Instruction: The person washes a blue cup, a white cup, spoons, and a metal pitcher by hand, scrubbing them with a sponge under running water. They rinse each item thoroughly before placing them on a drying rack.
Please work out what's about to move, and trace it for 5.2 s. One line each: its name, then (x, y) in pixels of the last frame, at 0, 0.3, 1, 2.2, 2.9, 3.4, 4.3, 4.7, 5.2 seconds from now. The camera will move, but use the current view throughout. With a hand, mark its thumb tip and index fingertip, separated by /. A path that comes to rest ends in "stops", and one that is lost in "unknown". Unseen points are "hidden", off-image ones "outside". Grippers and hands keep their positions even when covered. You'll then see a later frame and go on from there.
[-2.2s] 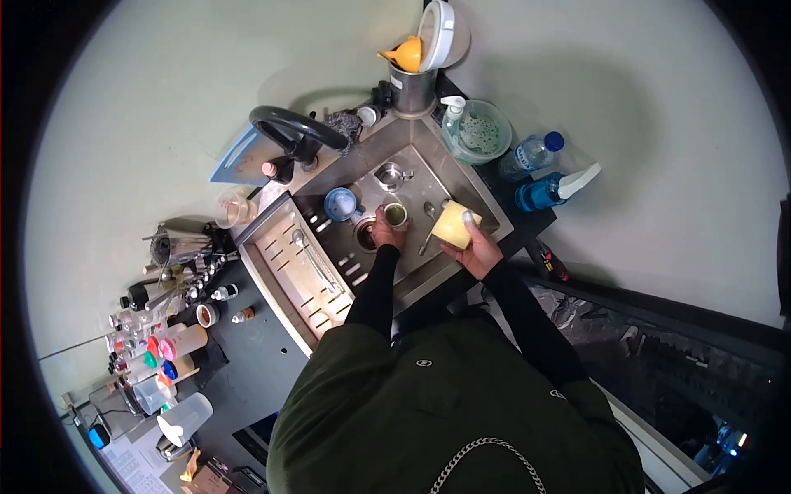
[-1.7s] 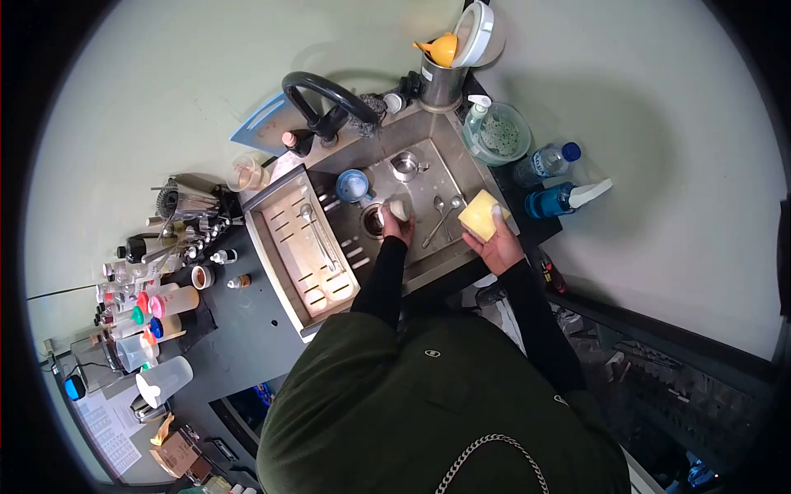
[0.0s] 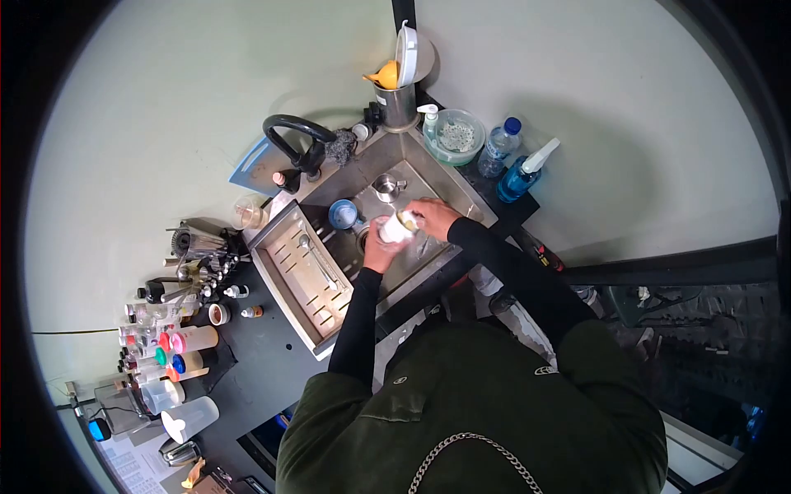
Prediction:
yellow and green sponge: (409, 220) hidden hidden (396, 241) hidden hidden hidden hidden hidden
small white cup: (394, 230) (382, 226) (387, 234) (386, 240) (391, 238) (380, 235) (380, 220) (380, 227) (379, 218)
left hand: (409, 238)/(396, 219) (400, 238)/(384, 213) (389, 215)/(402, 219) (378, 226)/(396, 226) (384, 222)/(401, 222) (370, 217)/(394, 216) (369, 206)/(391, 206) (370, 207)/(390, 211) (366, 203)/(386, 205)
right hand: (415, 222)/(408, 215) (397, 235)/(391, 224) (398, 246)/(392, 231) (391, 252)/(386, 241) unknown

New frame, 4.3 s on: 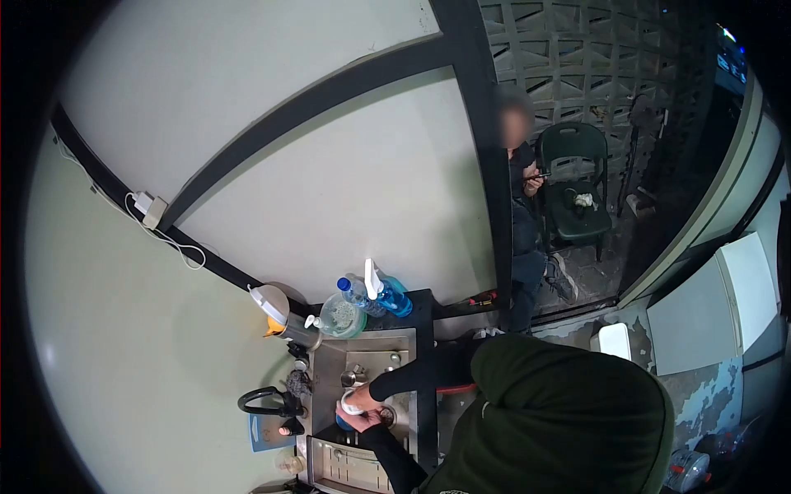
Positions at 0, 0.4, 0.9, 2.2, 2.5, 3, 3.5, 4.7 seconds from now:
small white cup: (351, 404) (354, 407) (348, 403) (348, 397) (346, 396) (341, 402) (335, 409) (354, 394)
left hand: (336, 402)/(348, 390) (336, 403)/(350, 393) (331, 403)/(344, 393) (334, 394)/(347, 387) (330, 392)/(340, 383) (328, 400)/(331, 395) (324, 411)/(326, 406) (334, 395)/(348, 381)

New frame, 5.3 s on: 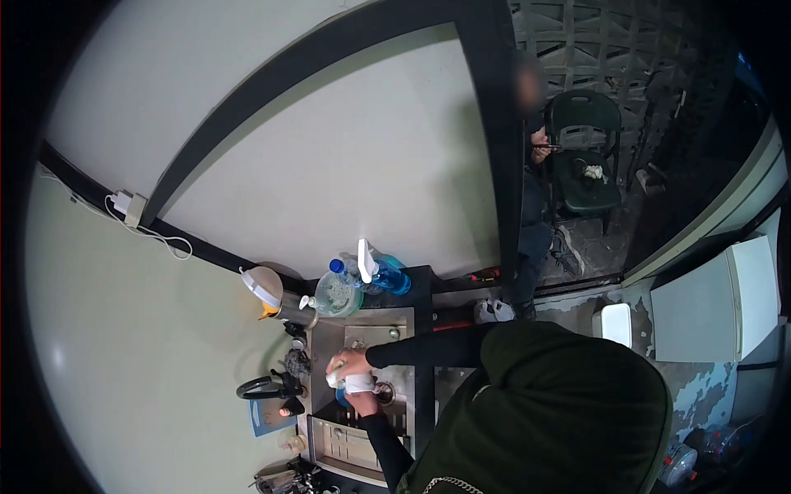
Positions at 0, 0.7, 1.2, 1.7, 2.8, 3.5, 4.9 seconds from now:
yellow and green sponge: (336, 375) (374, 365) (375, 347) (377, 345) (357, 362) (347, 385) (360, 400)
small white cup: (358, 384) (375, 379) (355, 371) stops
small metal pitcher: (349, 353) (349, 353) (349, 353) (349, 353) (356, 389) (349, 398) (359, 410)
left hand: (360, 375)/(358, 371) (378, 380)/(382, 378) (360, 372)/(364, 365) (351, 344)/(360, 339) (353, 396)/(355, 397) (360, 402)/(336, 394) (347, 408)/(358, 396)
right hand: (336, 381)/(331, 373) (374, 363)/(373, 364) (375, 341)/(374, 348) (377, 337)/(377, 343) (369, 367)/(360, 362) (354, 390)/(351, 389) (370, 406)/(363, 412)

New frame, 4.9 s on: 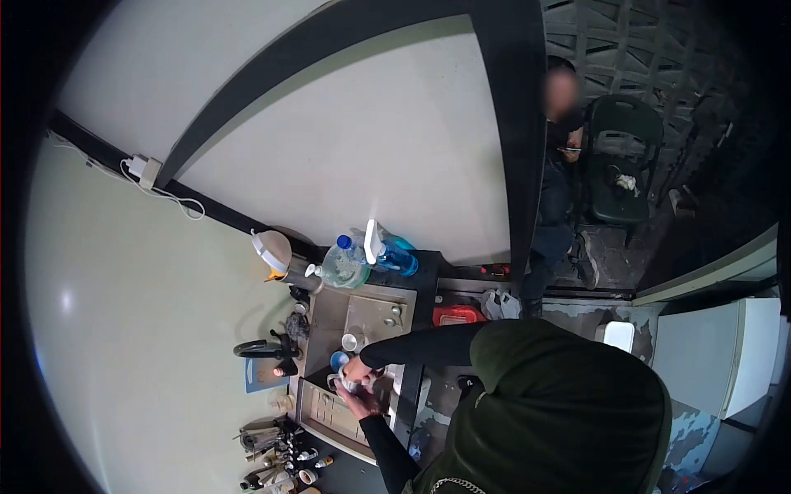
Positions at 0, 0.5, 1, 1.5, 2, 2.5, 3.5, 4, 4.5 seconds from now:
yellow and green sponge: (349, 374) (322, 375) (315, 369) (324, 365) (318, 369) (325, 369) (321, 371) (331, 372) (330, 380)
small metal pitcher: (346, 383) (318, 375) (310, 370) (317, 367) (314, 370) (319, 374) (322, 373) (321, 377) (322, 382)
left hand: (335, 381)/(348, 370) (304, 378)/(316, 370) (297, 371)/(312, 362) (303, 367)/(315, 360) (301, 372)/(313, 363) (304, 375)/(316, 368) (305, 371)/(318, 363) (303, 378)/(314, 371) (306, 380)/(323, 373)
right hand: (357, 381)/(350, 386) (330, 386)/(322, 379) (323, 382)/(322, 380) (339, 374)/(333, 368) (326, 387)/(327, 382) (339, 383)/(331, 372) (332, 389)/(332, 378) (341, 381)/(332, 373) (339, 389)/(330, 382)

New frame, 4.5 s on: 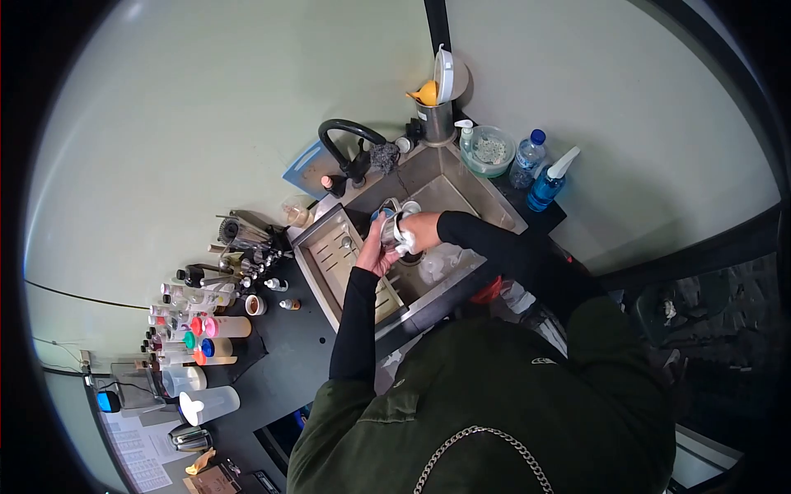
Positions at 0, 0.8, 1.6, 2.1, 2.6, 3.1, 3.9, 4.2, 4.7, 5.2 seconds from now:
yellow and green sponge: (405, 235) (413, 202) (453, 234) (460, 227) (484, 219) (501, 226) (453, 233) (445, 225) (458, 203) (467, 206)
small metal pitcher: (394, 230) (402, 223) (435, 229) (431, 225) (443, 188) stops
metal spoon: hidden (462, 232) (462, 232) (462, 232) (462, 232) (462, 232) (444, 240) (442, 226) (457, 216) (457, 216)
left hand: (382, 214)/(402, 221) (392, 222)/(410, 212) (443, 240)/(419, 216) (438, 227)/(412, 211) (435, 207)/(431, 202) (466, 255)/(458, 248) (431, 238)/(438, 245) (426, 237)/(435, 240) (441, 222)/(446, 227) (438, 237)/(446, 240)
right hand: (409, 250)/(400, 236) (419, 233)/(400, 210) (451, 229)/(443, 228) (460, 227)/(457, 226) (486, 220)/(483, 218) (505, 227)/(499, 223) (464, 241)/(454, 226) (458, 232)/(445, 220) (466, 220)/(461, 196) (465, 215)/(458, 203)

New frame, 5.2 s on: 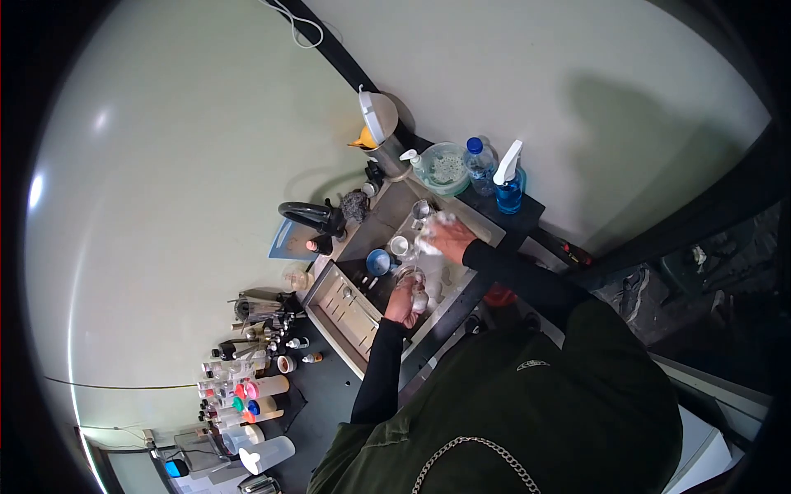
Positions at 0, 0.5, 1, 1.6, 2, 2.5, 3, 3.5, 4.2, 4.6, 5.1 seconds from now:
yellow and green sponge: (433, 235) (415, 269) (451, 256) (471, 267) (467, 268) (458, 271) (463, 275) (426, 256) (412, 261) (405, 276) (428, 174)
metal spoon: (436, 253) (436, 253) (436, 253) (436, 253) (436, 253) hidden hidden hidden (401, 274) (403, 263) (403, 264)
left hand: (410, 274)/(419, 276) (414, 280)/(415, 277) (433, 272)/(429, 272) (466, 257)/(456, 259) (452, 265)/(452, 266) (455, 271)/(454, 272) (461, 281)/(460, 278) (444, 280)/(447, 279) (404, 279)/(405, 276) (403, 271)/(408, 268) (404, 279)/(412, 277)
right hand: (433, 245)/(425, 234) (415, 278)/(410, 273) (448, 263)/(453, 252) (466, 274)/(470, 259) (464, 279)/(465, 265) (457, 282)/(458, 269) (466, 286)/(463, 275) (430, 270)/(416, 254) (412, 258)/(409, 252) (404, 284)/(403, 272) (424, 190)/(432, 182)

